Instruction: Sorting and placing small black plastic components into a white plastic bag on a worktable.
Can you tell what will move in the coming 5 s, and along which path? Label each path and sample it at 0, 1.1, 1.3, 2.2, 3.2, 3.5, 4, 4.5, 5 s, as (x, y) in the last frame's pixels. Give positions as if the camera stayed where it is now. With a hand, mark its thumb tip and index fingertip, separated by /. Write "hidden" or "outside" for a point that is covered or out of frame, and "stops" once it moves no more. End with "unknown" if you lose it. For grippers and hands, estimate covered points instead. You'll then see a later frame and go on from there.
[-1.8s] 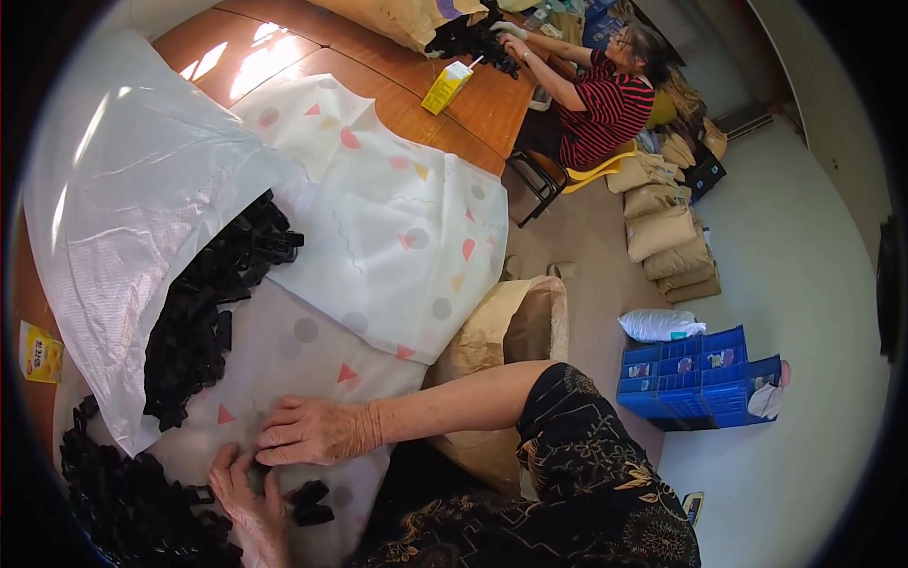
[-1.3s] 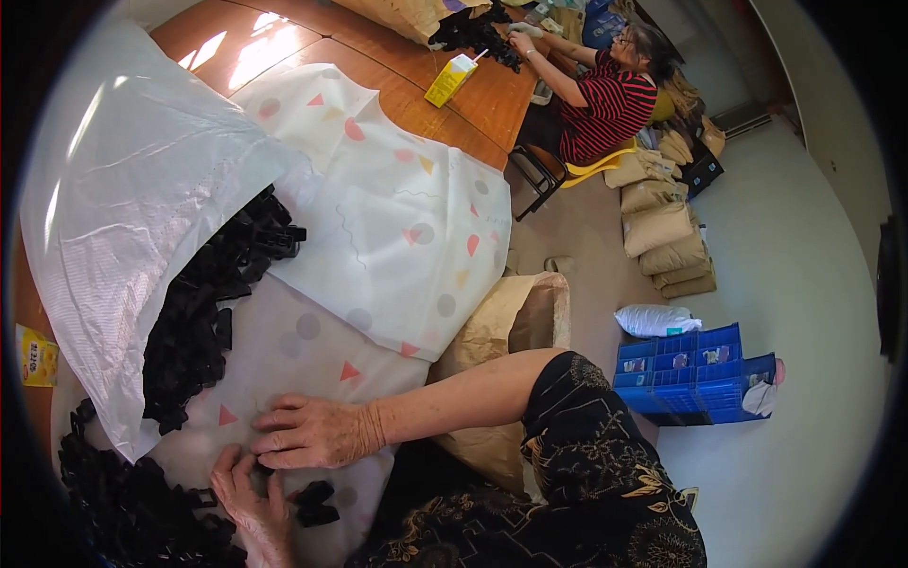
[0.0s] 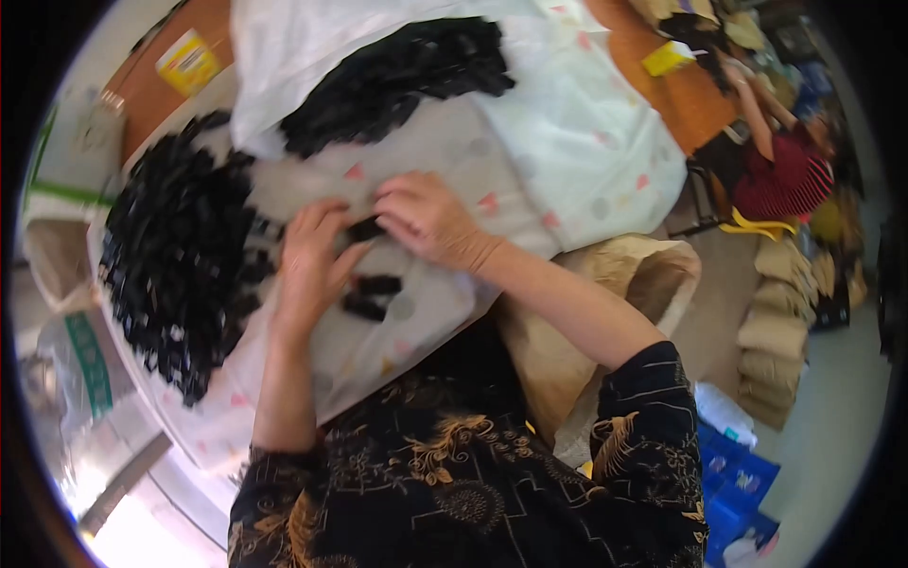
black plastic clip: (365, 230) (374, 293) stops
black plastic clip: hidden hidden (309, 205) (354, 221) (359, 239) (367, 236) (370, 242) (381, 261) (381, 261)
black plastic insert: hidden (411, 106) (402, 116) hidden (433, 193) (375, 220) hidden hidden hidden
left hand: (362, 248)/(351, 220) (277, 228)/(288, 211) (313, 238)/(332, 223) (342, 233)/(358, 197) (357, 250)/(343, 220) (373, 243)/(356, 222) (372, 246)/(359, 224) (275, 249)/(267, 220) (290, 224)/(279, 205)
right hand: (384, 225)/(382, 211) (421, 101)/(418, 89) (424, 112)/(404, 89) (403, 181)/(403, 175) (444, 201)/(438, 190) (397, 222)/(374, 210) (412, 231)/(378, 221) (412, 211)/(389, 191) (388, 140)/(387, 125)

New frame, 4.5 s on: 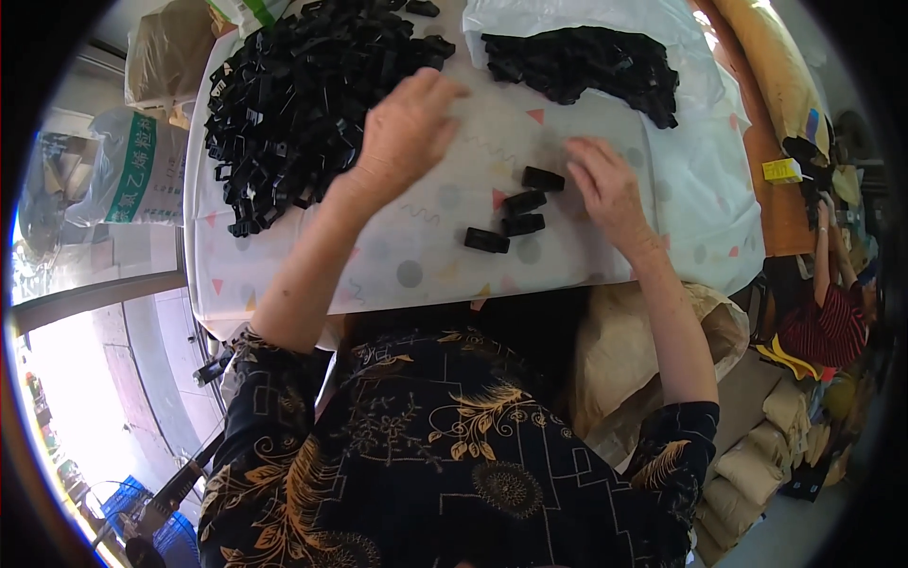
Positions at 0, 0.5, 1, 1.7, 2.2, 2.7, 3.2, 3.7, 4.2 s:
black plastic clip: hidden (479, 97) (543, 123) (566, 142) (537, 134) (533, 142) (536, 187) stops
black plastic insert: hidden (576, 104) (601, 137) (612, 152) (549, 145) hidden hidden hidden hidden
black plastic insert: hidden hidden hidden hidden hidden hidden hidden (549, 105) (582, 154)
left hand: (448, 123)/(461, 94) (469, 115)/(473, 93) (532, 137)/(536, 111) (534, 156)/(554, 125) (526, 152)/(533, 127) (524, 156)/(528, 131) (449, 120)/(471, 99) (399, 123)/(416, 113) (413, 104)/(415, 80)
right hand: (575, 168)/(569, 140) (571, 109)/(580, 96) (596, 146)/(596, 127) (615, 163)/(619, 145) (548, 153)/(542, 133) (549, 162)/(539, 140) (580, 89)/(569, 69) (552, 121)/(556, 113) (580, 158)/(580, 147)

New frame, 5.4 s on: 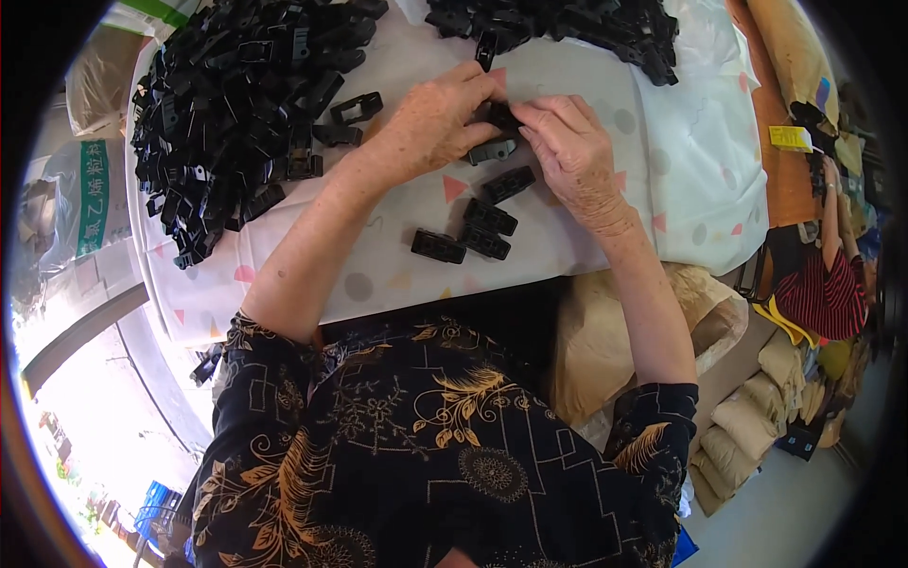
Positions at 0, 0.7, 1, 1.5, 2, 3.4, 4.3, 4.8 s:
black plastic clip: (498, 115) (509, 152) (509, 152) (509, 152) (509, 152) (509, 152) hidden hidden
black plastic clip: hidden hidden (401, 87) (477, 106) (493, 107) (482, 110) hidden hidden
black plastic insert: hidden (490, 38) (509, 47) (532, 87) (536, 74) hidden hidden hidden
handful of black plastic clips: hidden hidden hidden hidden hidden hidden (465, 201) (425, 137)
handful of black plastic clips: hidden hidden hidden hidden hidden hidden (480, 156) (511, 134)
left hand: (494, 131)/(498, 100) (433, 132)/(430, 100) (385, 100)/(378, 84) (462, 123)/(459, 90) (470, 121)/(467, 91) (472, 124)/(470, 93) (464, 214)/(480, 173) (429, 143)/(419, 111)
right hand: (528, 129)/(516, 107) (514, 58)/(480, 40) (530, 57)/(506, 38) (546, 92)/(536, 65) (541, 80)/(539, 54) (516, 125)/(496, 103) (477, 185)/(475, 149) (485, 150)/(515, 122)

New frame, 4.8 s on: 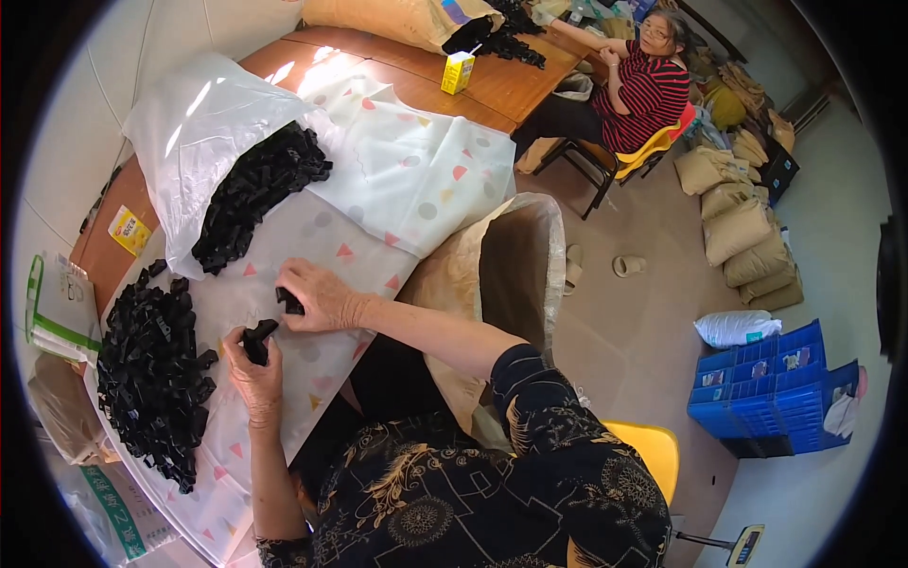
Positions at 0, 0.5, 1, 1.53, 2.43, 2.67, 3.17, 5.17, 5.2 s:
handful of black plastic clips: (258, 341) (245, 350) (258, 343) (272, 329) (228, 462) (272, 566) hidden hidden hidden
handful of black plastic clips: (289, 300) (245, 290) (266, 287) (291, 319) (268, 408) (281, 511) hidden hidden hidden
left hand: (264, 343)/(242, 329) (251, 345)/(230, 330) (257, 338)/(245, 327) (279, 333)/(271, 317) (251, 463)/(237, 449) (279, 557)/(270, 550) (275, 512)/(261, 509) (257, 370)/(273, 349) (265, 374)/(284, 353)
right hand: (287, 321)/(283, 292) (250, 307)/(239, 282) (265, 310)/(258, 285) (294, 331)/(286, 307) (247, 390)/(242, 404) (254, 518)/(261, 518) (292, 504)/(284, 501) (332, 261)/(319, 250) (331, 261)/(318, 251)

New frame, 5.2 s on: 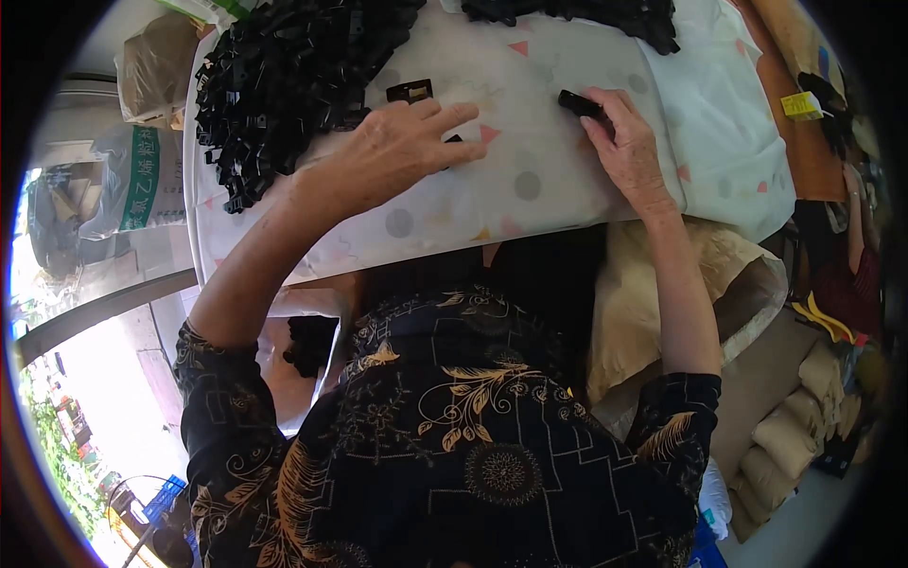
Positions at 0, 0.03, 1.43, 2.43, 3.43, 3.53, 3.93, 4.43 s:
black plastic clip: (451, 146) (450, 157) (472, 153) (498, 160) stops
black plastic insert: (580, 104) (580, 106) (503, 168) hidden hidden hidden hidden hidden
black plastic clip: (410, 92) (410, 92) (410, 92) (438, 92) (496, 107) (494, 107) (498, 117) (513, 150)
black plastic insert: hidden hidden hidden (505, 24) (514, 112) (513, 114) hidden hidden
left hand: (431, 140)/(468, 136) (436, 150)/(477, 149) (481, 184)/(489, 151) (440, 104)/(433, 89) (484, 126)/(492, 99) (484, 127)/(493, 100) (498, 141)/(504, 110) (505, 171)/(498, 143)
right hand: (590, 116)/(589, 97) (589, 116)/(588, 97) (533, 188)/(508, 160) (506, 28)/(511, 15) (526, 119)/(506, 96) (528, 121)/(510, 99) (534, 138)/(513, 112) (490, 41)/(476, 27)

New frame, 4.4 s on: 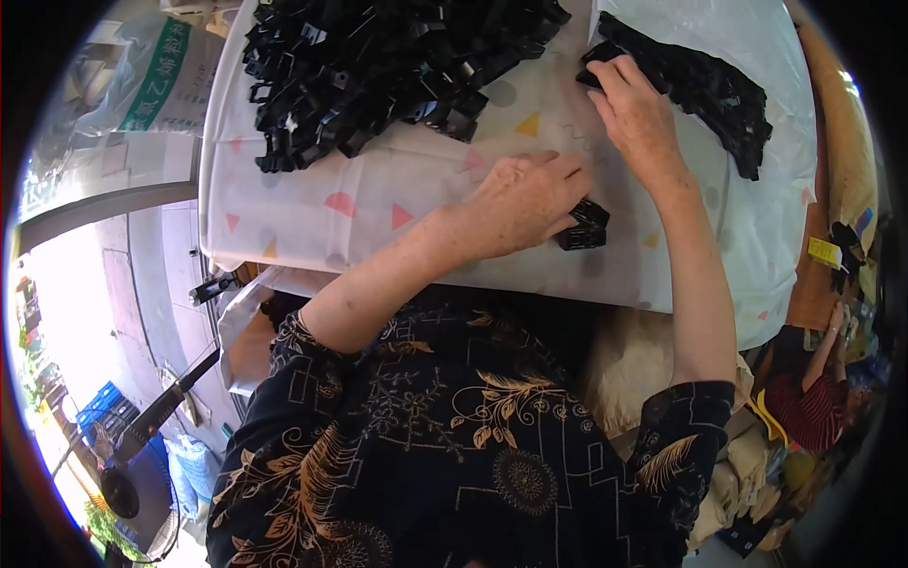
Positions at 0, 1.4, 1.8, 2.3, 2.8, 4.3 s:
black plastic clip: hidden (596, 162) (596, 177) (595, 196) (590, 206) (590, 206)
black plastic insert: (592, 78) (598, 160) hidden hidden hidden hidden
black plastic insert: hidden hidden (606, 69) (606, 69) (608, 94) (597, 176)
left hand: (567, 221)/(573, 195) (567, 166)/(580, 141) (568, 192)/(586, 164) (568, 207)/(582, 176) (442, 131)/(456, 124) (574, 180)/(587, 156)
right hand: (601, 85)/(596, 65) (605, 172)/(610, 153) (604, 199)/(609, 178) (628, 124)/(620, 97) (608, 105)/(608, 83) (609, 196)/(604, 167)

